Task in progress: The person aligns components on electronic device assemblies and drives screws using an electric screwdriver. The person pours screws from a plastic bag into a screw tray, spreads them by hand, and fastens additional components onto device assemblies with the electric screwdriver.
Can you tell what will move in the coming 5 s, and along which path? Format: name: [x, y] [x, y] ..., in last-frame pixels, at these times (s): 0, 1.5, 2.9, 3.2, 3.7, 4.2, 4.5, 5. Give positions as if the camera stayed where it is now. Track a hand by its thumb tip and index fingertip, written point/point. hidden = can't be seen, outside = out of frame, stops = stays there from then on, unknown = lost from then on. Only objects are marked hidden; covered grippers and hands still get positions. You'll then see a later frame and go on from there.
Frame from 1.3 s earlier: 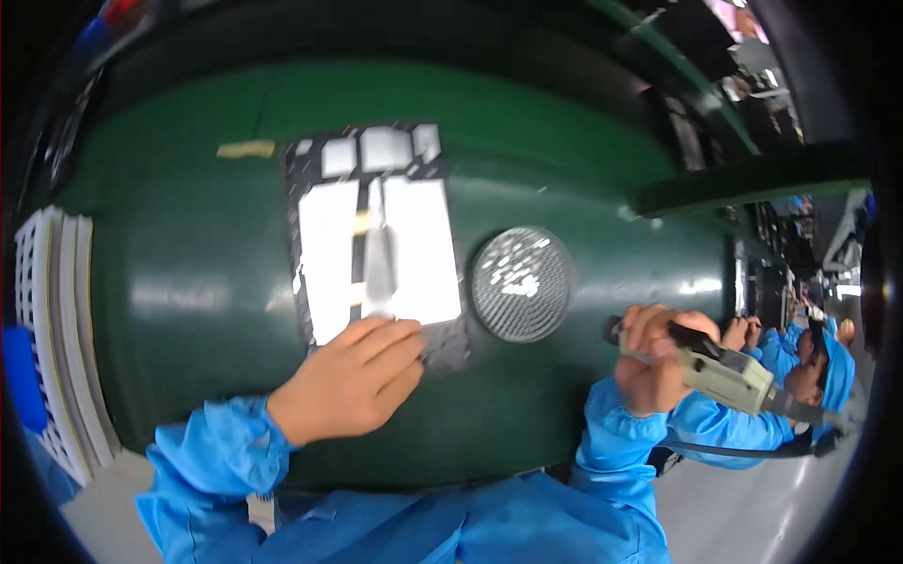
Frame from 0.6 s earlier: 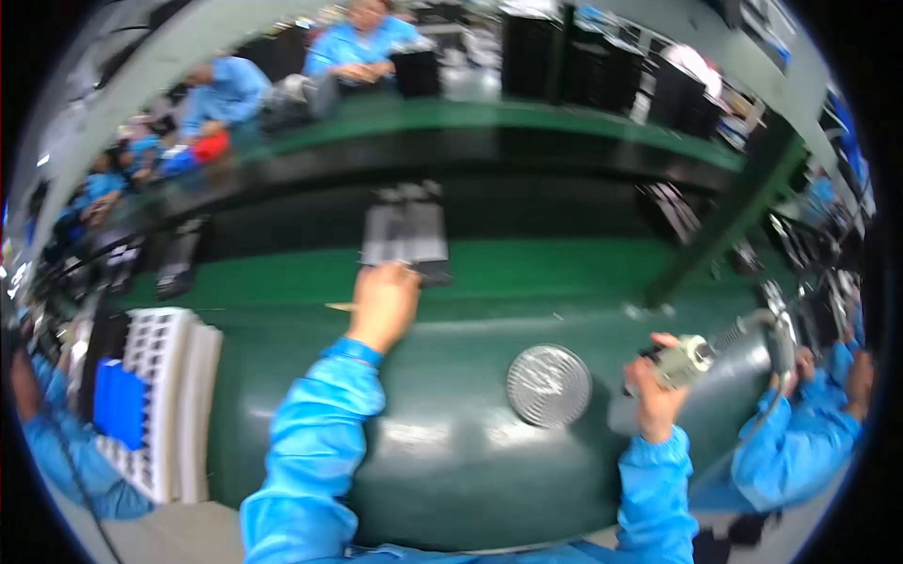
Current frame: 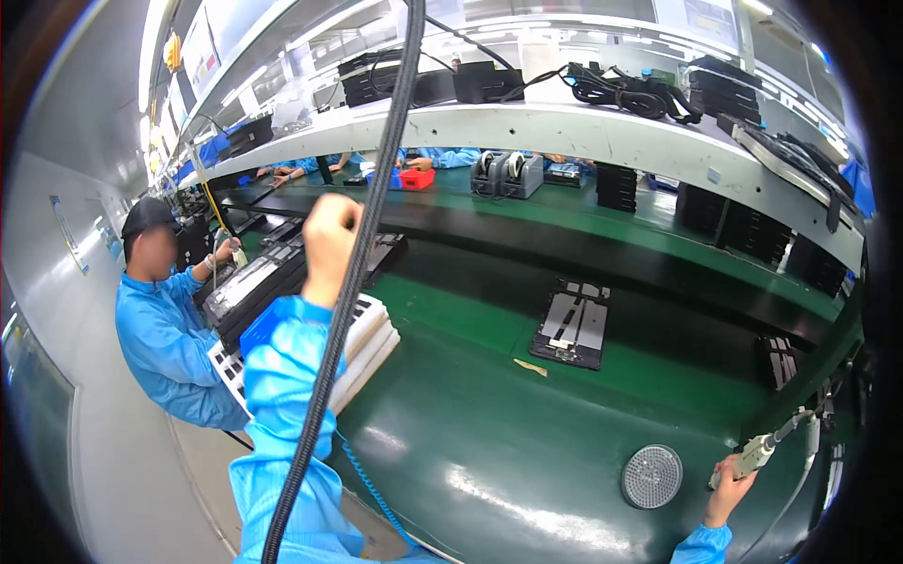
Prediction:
cream electric screwdriver: [748, 458] [785, 464] [706, 478] stops
clear plastic bag of screws: hidden [258, 300] [543, 469] [566, 462] [562, 471] [570, 481] [580, 480] [588, 495]
left hand: [361, 210]/[354, 214] [206, 255]/[209, 241] [523, 522]/[548, 477] [544, 515]/[558, 470] [557, 505]/[565, 486] [577, 485]/[580, 494] [586, 481]/[587, 489] [599, 495]/[600, 503]
right hand: [728, 462]/[751, 440] [771, 451]/[771, 465] [511, 517]/[576, 468] [537, 504]/[575, 471] [560, 495]/[552, 483] [577, 502]/[558, 495] [587, 501]/[566, 495] [588, 526]/[581, 513]

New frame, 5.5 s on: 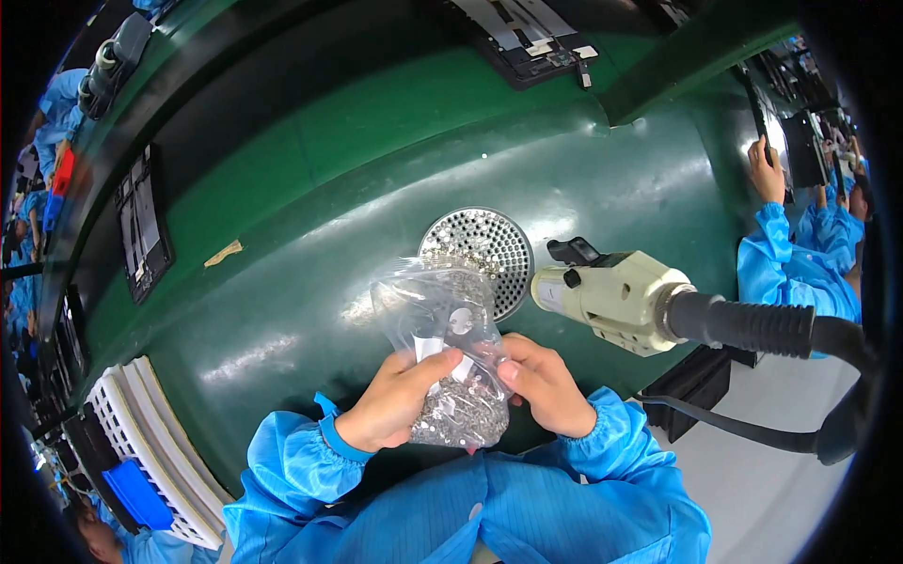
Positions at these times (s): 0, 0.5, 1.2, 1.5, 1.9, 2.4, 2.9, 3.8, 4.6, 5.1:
clear plastic bag of screws: [444, 355] [448, 352] [452, 354] [455, 349] [455, 346] [458, 346] [461, 350] [482, 330] [510, 328] [545, 354]
left hand: [454, 350]/[471, 352] [462, 360]/[478, 350] [456, 354]/[478, 342] [458, 349]/[483, 336] [459, 349]/[485, 328] [466, 354]/[484, 337] [472, 362]/[486, 339] [493, 346]/[505, 324] [497, 379]/[516, 318] [536, 378]/[547, 323]
right hand: [495, 368]/[474, 358] [494, 355]/[465, 354] [503, 372]/[483, 360] [499, 364]/[498, 368] [513, 358]/[503, 366] [516, 317]/[487, 322] [519, 320]/[498, 327] [539, 304]/[521, 309] [586, 301]/[568, 289] [622, 291]/[601, 280]

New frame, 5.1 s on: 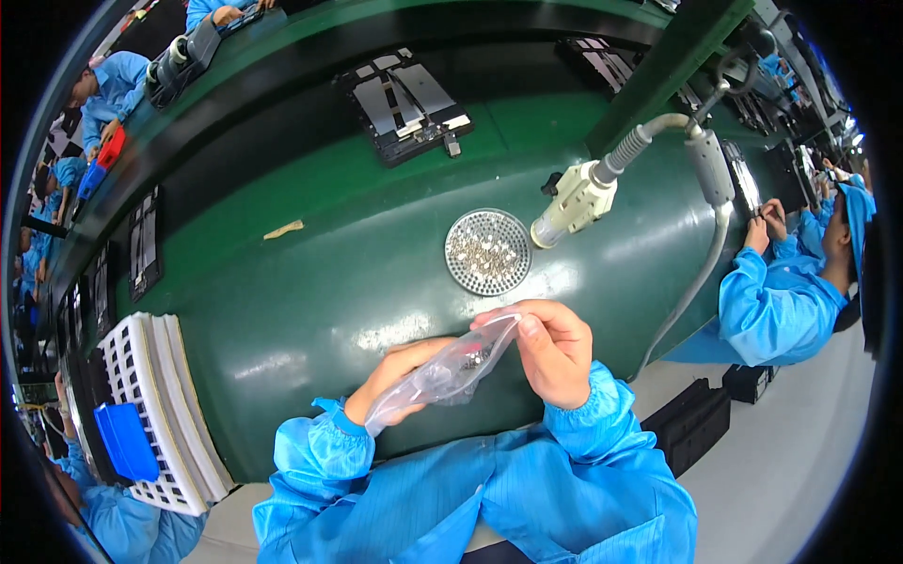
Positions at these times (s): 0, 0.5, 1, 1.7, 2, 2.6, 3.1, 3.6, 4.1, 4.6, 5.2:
black tablet assembly with dangling connector: [406, 106] [406, 106] [406, 106] [406, 106] [406, 106] [342, 129] [232, 252] [223, 343] [227, 334] stops
round perforated screw tray: [488, 252] [488, 252] [488, 252] [488, 252] [488, 252] [488, 252] [488, 252] [488, 252] [473, 260] [434, 291] [408, 285]
clear plastic bag of screws: [449, 369] [419, 398] [390, 409] hidden hidden hidden hidden hidden hidden hidden hidden
left hand: [448, 391]/[466, 346] [416, 406]/[422, 349] [430, 402]/[425, 362] unknown
right hand: [525, 325]/[504, 311] [501, 356]/[484, 351] [436, 391]/[419, 383] [392, 352]/[386, 339] [383, 360]/[378, 346] [398, 127]/[409, 129] [293, 260]/[297, 249] [419, 351]/[429, 340] [471, 296]/[483, 218] [437, 325]/[448, 238] [421, 333]/[424, 237]

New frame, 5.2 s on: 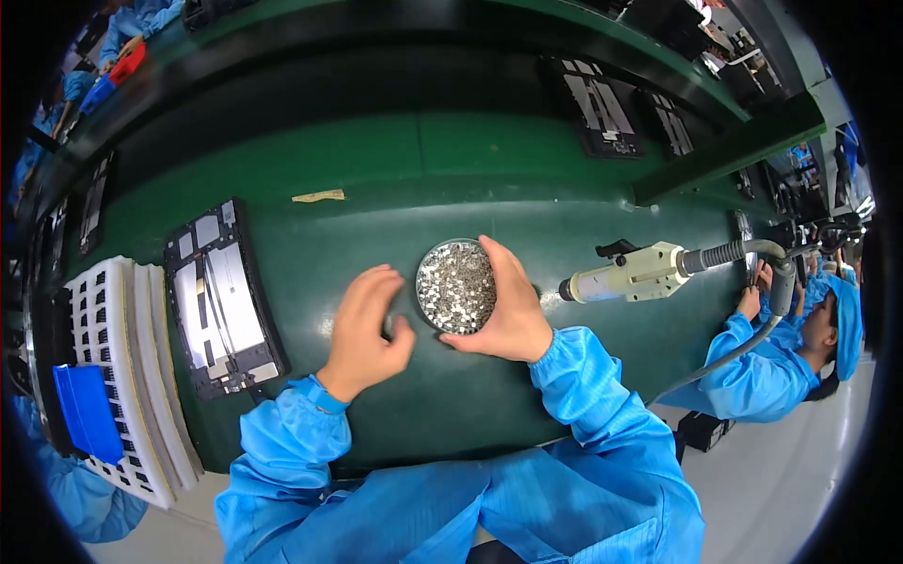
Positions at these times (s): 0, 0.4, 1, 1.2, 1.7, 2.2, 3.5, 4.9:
round perforated screw tray: [459, 286] [464, 291] [469, 294] [474, 296] [470, 296] [466, 302] [453, 324] [439, 338]
left hand: [403, 319]/[404, 280] [490, 358]/[481, 285] [485, 372]/[486, 306] [476, 355]/[463, 289] [495, 345]/[486, 285] [485, 359]/[477, 312] [473, 379]/[463, 325] [457, 393]/[438, 333]
right hand: [454, 338]/[487, 242] [484, 345]/[494, 231] [486, 338]/[493, 228] [485, 338]/[493, 231] [490, 335]/[491, 231] [480, 340]/[489, 246] [468, 365]/[481, 288] [498, 353]/[492, 284]

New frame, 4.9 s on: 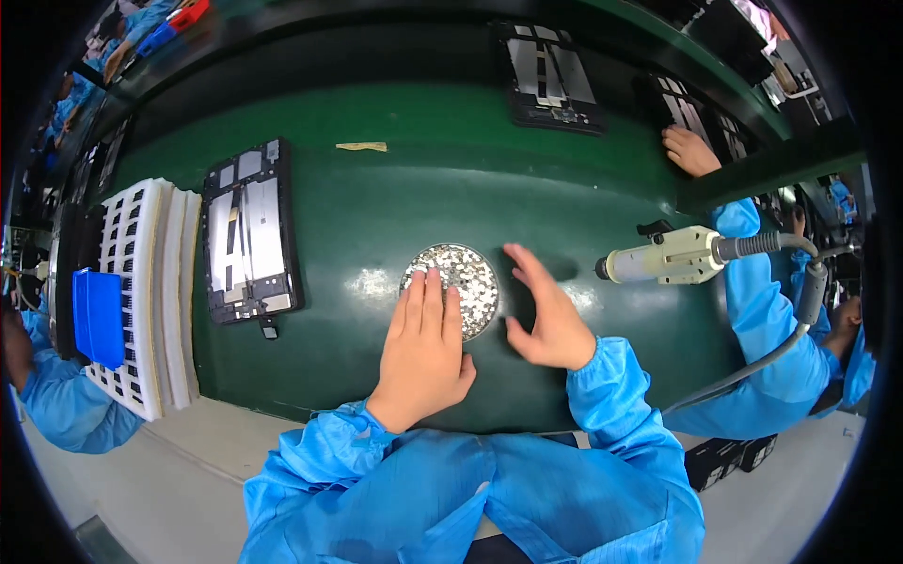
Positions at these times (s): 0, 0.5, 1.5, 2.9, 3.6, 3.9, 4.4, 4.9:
black tablet assembly with silver panels: [547, 78] [547, 78] [547, 78] [547, 78] [448, 61] [444, 58] [385, 156] [407, 278]
round perforated screw tray: [449, 292] [449, 292] [449, 292] [449, 292] [449, 292] [459, 291] [508, 295] [546, 288]
left hand: [460, 356]/[451, 290] [470, 356]/[454, 290] [453, 339]/[447, 282] [302, 341]/[281, 326] [427, 120]/[429, 77] [420, 96]/[434, 74] [340, 226]/[355, 170] [389, 359]/[411, 329]
right hand: [508, 324]/[512, 251] [517, 289]/[513, 278] [541, 304]/[530, 319] [85, 281]/[89, 278] [439, 345]/[493, 245] [436, 326]/[480, 232] [488, 332]/[537, 234] [524, 319]/[579, 237]

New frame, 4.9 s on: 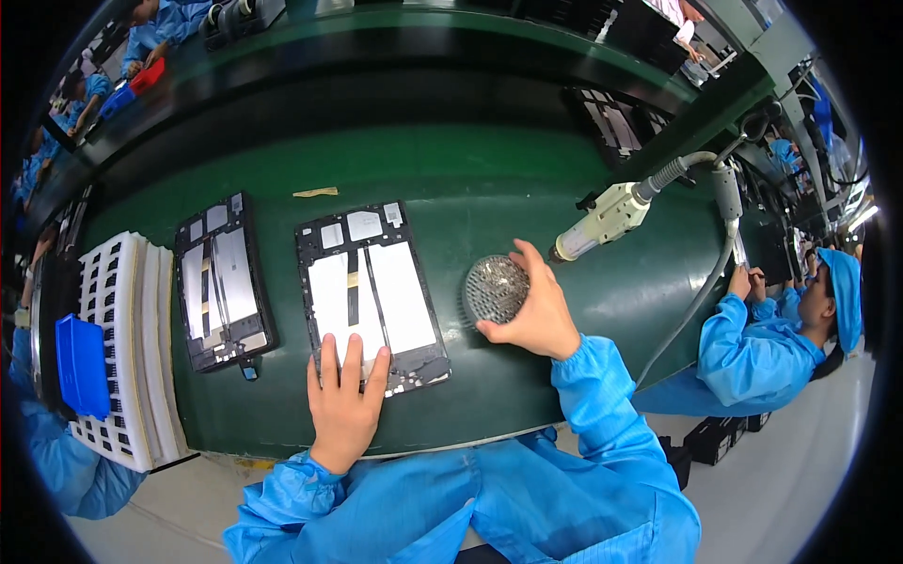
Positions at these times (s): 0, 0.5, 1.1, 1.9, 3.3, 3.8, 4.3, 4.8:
black tablet assembly with silver panels: [371, 299] [396, 291] stops
cream electric screwdriver: [605, 219] [605, 219] [602, 215] [602, 298] [574, 291] [574, 340] [543, 354] [537, 347]
round perforated screw tray: [498, 292] [499, 270] [499, 282] stops
left hand: [365, 385]/[382, 351] [383, 393]/[398, 353] [374, 398]/[374, 353] [386, 392]/[370, 344] [441, 376]/[441, 355] [437, 381]/[440, 372] [444, 381]/[446, 369] [446, 372]/[451, 357]
right hand: [483, 325]/[520, 243] [481, 301]/[518, 226] [559, 226]/[587, 194] [576, 323]/[579, 270] [563, 307]/[573, 257] [537, 355]/[556, 305] [497, 369]/[505, 329] [487, 361]/[496, 325]

